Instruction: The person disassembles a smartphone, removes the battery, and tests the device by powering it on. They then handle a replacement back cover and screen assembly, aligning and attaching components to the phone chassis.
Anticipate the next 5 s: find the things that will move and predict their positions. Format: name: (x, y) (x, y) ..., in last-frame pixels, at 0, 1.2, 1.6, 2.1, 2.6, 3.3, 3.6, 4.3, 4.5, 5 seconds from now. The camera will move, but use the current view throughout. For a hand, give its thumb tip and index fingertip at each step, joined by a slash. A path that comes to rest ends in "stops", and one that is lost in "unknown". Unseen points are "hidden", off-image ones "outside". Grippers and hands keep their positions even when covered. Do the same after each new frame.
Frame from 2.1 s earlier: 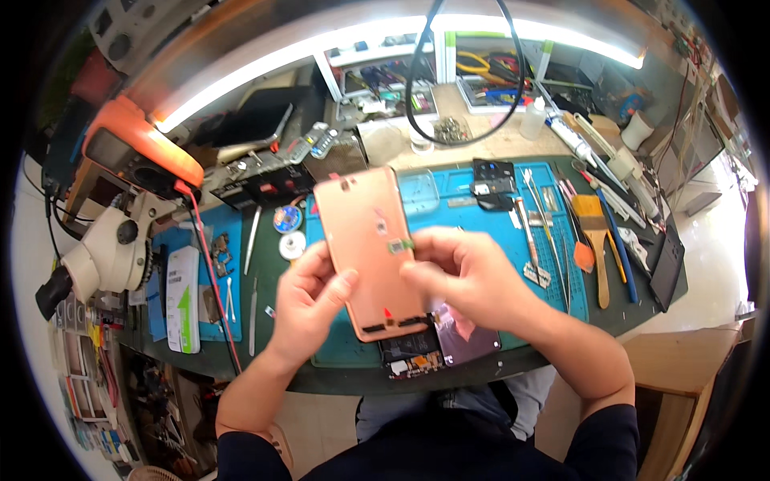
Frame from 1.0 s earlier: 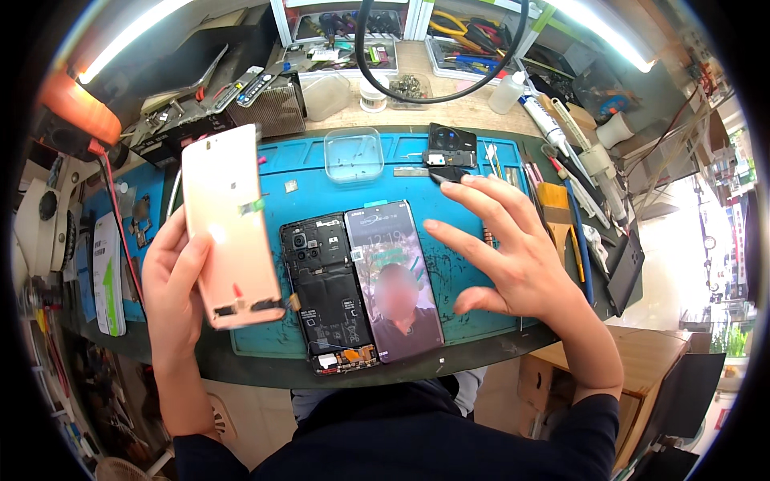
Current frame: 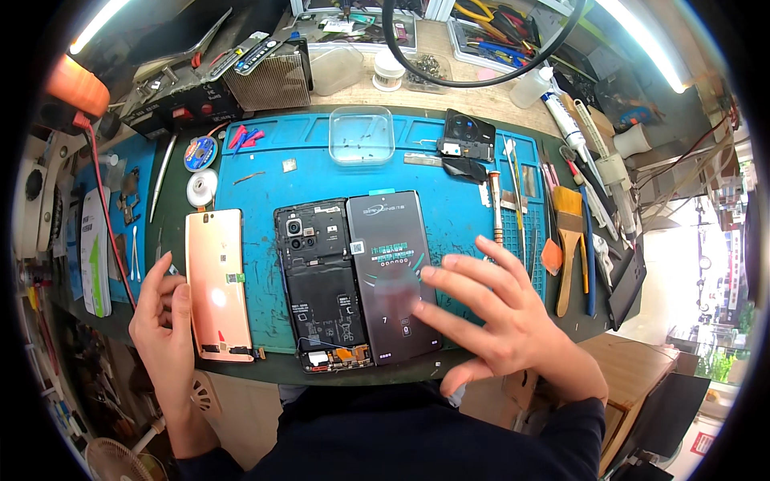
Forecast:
left hand: (180, 289)/(168, 258) (157, 289)/(149, 261) stops
right hand: (437, 396)/(422, 305) (436, 403)/(423, 298) (425, 397)/(413, 304) (512, 282)/(520, 246) (542, 257)/(549, 229) (403, 429)/(394, 349) (412, 427)/(411, 344) (430, 385)/(448, 295) (435, 323)/(457, 230) (408, 280)/(425, 194)

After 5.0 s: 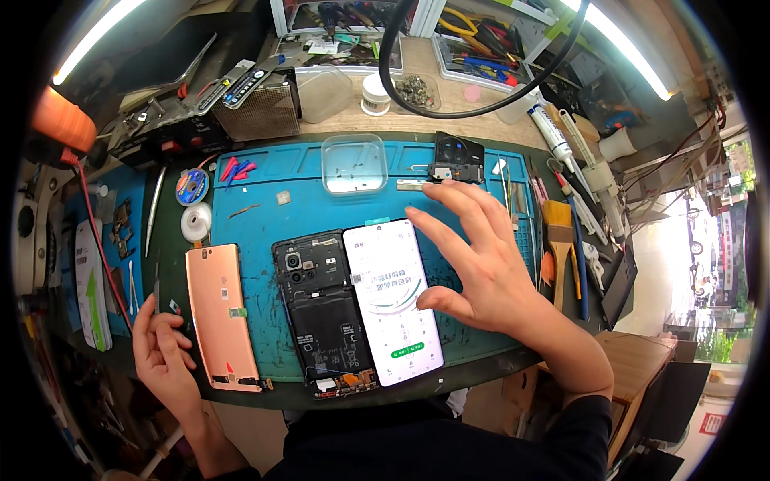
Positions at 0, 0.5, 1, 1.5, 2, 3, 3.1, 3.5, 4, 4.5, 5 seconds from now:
left hand: (159, 324)/(149, 295) (160, 324)/(149, 295) (158, 320)/(148, 293) (157, 318)/(148, 291) (157, 316)/(148, 290) (157, 318)/(146, 291) (156, 319)/(145, 292) (369, 415)/(367, 400) (375, 390)/(363, 365) (375, 387)/(361, 364) unknown
right hand: (407, 303)/(419, 218) (428, 355)/(425, 268) (443, 382)/(428, 289) (458, 438)/(425, 370) (461, 432)/(439, 359) (454, 427)/(440, 350) (453, 421)/(444, 341) (454, 416)/(444, 335) (447, 436)/(420, 372) unknown

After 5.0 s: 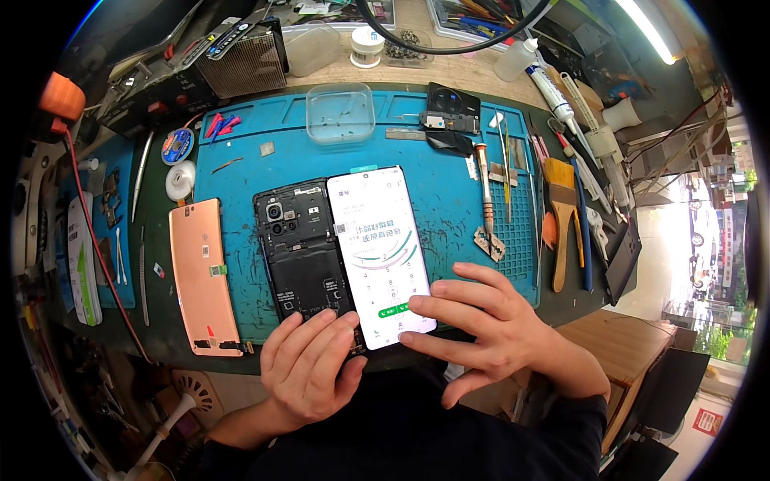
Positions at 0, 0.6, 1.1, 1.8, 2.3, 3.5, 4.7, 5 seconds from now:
right hand: (442, 407)/(415, 333) (444, 378)/(440, 283) (413, 371)/(408, 278) (412, 358)/(407, 269) (408, 326)/(405, 243) (393, 322)/(392, 229) (411, 355)/(397, 260) (420, 354)/(408, 258)

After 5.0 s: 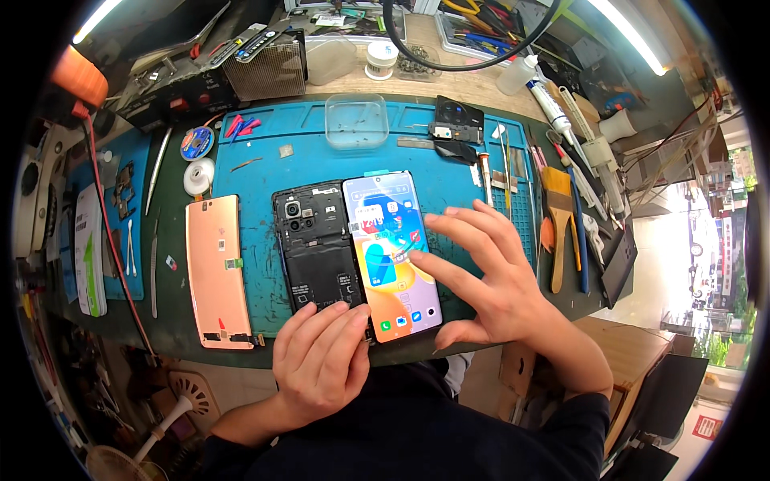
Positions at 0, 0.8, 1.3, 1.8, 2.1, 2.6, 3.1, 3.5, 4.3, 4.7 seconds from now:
left hand: (356, 338)/(361, 315) (304, 304)/(250, 253) (302, 282)/(243, 227) (302, 281)/(243, 228) (302, 281)/(253, 240) (302, 282)/(261, 247) stops
right hand: (426, 348)/(416, 257) (394, 328)/(387, 281) (371, 243)/(332, 236) (353, 239)/(346, 232) (375, 236)/(344, 236) (372, 236)/(339, 235) (355, 241)/(348, 237) (372, 235)/(340, 234) (374, 235)/(342, 235) (391, 223)/(341, 226)

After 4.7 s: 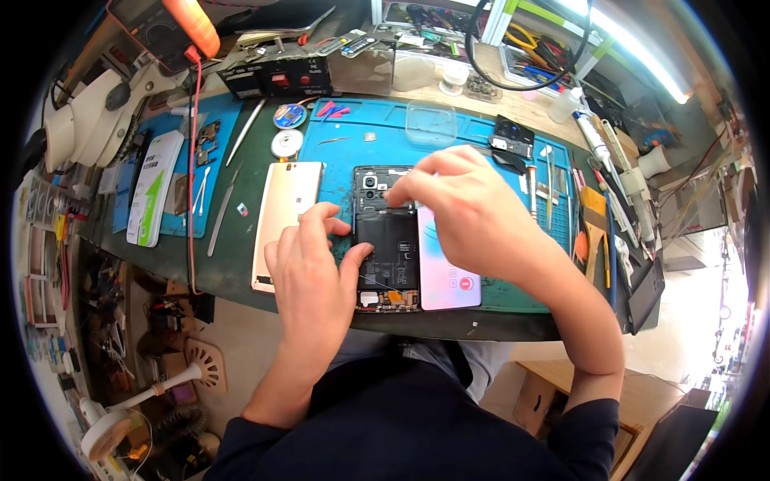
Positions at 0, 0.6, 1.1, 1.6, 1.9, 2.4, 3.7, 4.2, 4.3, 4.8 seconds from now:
left hand: (362, 250)/(335, 209) (372, 259)/(379, 231) (433, 331)/(404, 273) unknown
right hand: (450, 206)/(410, 199) (464, 284)/(476, 218) (437, 298)/(448, 218) (457, 302)/(468, 229) (485, 294)/(503, 233) (451, 270)/(451, 261) (489, 477)/outside (423, 308)/(429, 302) stops

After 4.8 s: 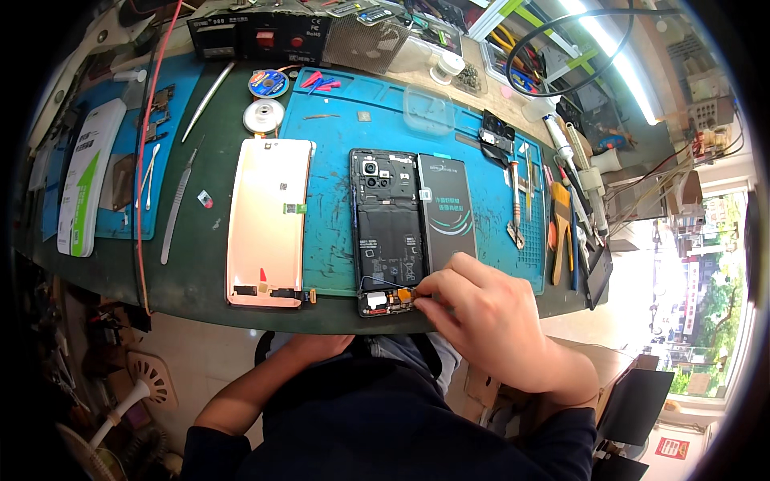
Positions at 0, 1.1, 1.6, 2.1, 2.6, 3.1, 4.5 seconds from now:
copper-backed phone screen assembly with printed film: (449, 225) (449, 225) (448, 223) (508, 205) (457, 202) (415, 196) (408, 189)
left hand: (355, 330)/(362, 310) (354, 329)/(361, 310) (352, 329)/(359, 314) (338, 344)/(353, 332) (338, 334)/(344, 321) (342, 332)/(347, 320) (254, 331)/(245, 307)
right hand: (424, 304)/(433, 298) (431, 304)/(440, 277) (452, 300)/(444, 254) (568, 227)/(576, 204) (471, 262)/(461, 220) (433, 259)/(422, 217) (432, 240)/(423, 198)

